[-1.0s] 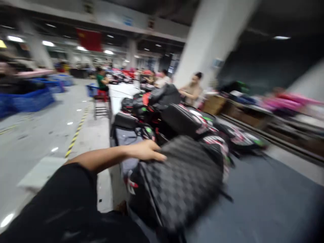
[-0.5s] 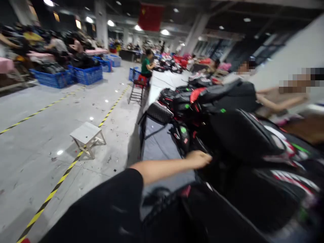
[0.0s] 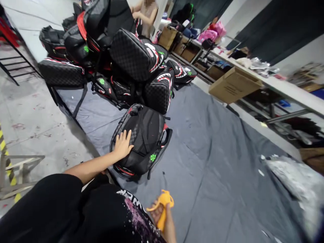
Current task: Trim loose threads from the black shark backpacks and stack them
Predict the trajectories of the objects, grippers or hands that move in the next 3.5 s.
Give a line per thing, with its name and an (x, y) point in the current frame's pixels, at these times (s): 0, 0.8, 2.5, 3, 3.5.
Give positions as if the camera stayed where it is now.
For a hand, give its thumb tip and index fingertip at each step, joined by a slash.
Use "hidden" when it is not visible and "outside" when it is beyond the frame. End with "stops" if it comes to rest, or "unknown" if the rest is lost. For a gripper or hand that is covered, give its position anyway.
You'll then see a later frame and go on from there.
black checkered shark backpack: (141, 140) (126, 141) (148, 142) (150, 145) (147, 146)
yellow air blow gun: hidden (162, 157) (179, 202) (177, 206) (142, 179)
left hand: (135, 146)/(132, 132) (108, 139)/(110, 137) (142, 151)/(145, 158) (139, 152)/(137, 144) (132, 139)/(134, 150)

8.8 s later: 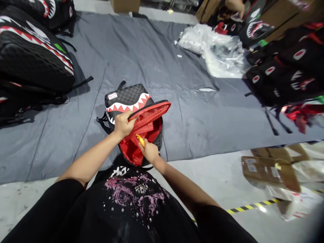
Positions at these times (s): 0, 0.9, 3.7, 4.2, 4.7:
black checkered shark backpack: (134, 123) (135, 120) (190, 100) stops
black checkered shark backpack: (35, 54) (35, 54) (41, 64) (95, 114) (131, 134)
yellow air blow gun: hidden (160, 146) hidden hidden (162, 163)
left hand: (135, 115)/(134, 118) (132, 117)/(130, 118) (51, 72)/(49, 74) (46, 37)/(45, 51) (116, 68)/(112, 64)

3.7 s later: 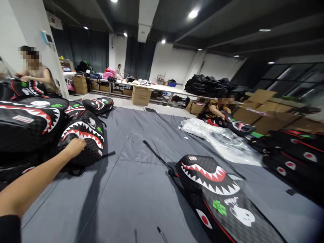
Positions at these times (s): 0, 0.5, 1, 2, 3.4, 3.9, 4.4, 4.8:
black checkered shark backpack: (83, 140) (115, 220) outside (153, 228) (145, 216) (149, 221) (152, 216) (153, 213)
yellow air blow gun: hidden hidden outside (174, 238) outside outside outside outside
left hand: (86, 147)/(84, 149) (118, 168)/(108, 168) (146, 163)/(142, 157) outside/(126, 238) outside outside (121, 230)/outside (120, 229)/outside

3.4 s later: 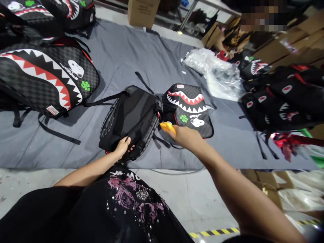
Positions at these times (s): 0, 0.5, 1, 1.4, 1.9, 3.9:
black checkered shark backpack: (130, 122) (131, 121) (134, 121) (136, 119) (136, 120) (143, 109)
yellow air blow gun: (168, 128) (166, 151) (151, 156) (141, 159) (143, 160) (140, 165)
left hand: (130, 137)/(132, 137) (135, 146)/(134, 134) (110, 123)/(119, 130) (110, 123)/(121, 130) (108, 121)/(121, 130) (140, 142)/(142, 139)
right hand: (171, 127)/(177, 127) (164, 155)/(170, 154) unknown

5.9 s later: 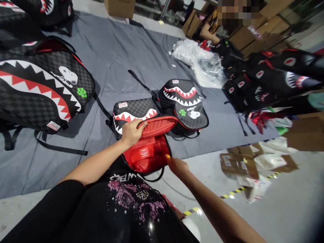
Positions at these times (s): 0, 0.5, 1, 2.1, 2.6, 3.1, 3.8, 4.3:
black checkered shark backpack: (142, 135) (143, 138) (145, 140) (156, 140) (157, 138) (153, 131) (154, 128) (152, 133)
yellow air blow gun: (168, 158) hidden hidden (152, 152) (161, 144) (163, 134) (152, 131) (150, 134)
left hand: (145, 122)/(141, 128) (147, 125)/(142, 131) (151, 127)/(144, 132) (154, 122)/(142, 127) (156, 124)/(143, 127) (156, 123)/(144, 126) (142, 110)/(137, 107) (146, 137)/(136, 118)

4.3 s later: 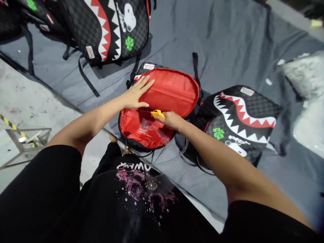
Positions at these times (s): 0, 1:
yellow air blow gun: (157, 115) (174, 124)
left hand: (148, 106)/(153, 79) (139, 112)/(140, 92)
right hand: (155, 117)/(159, 118) (171, 128)/(179, 132)

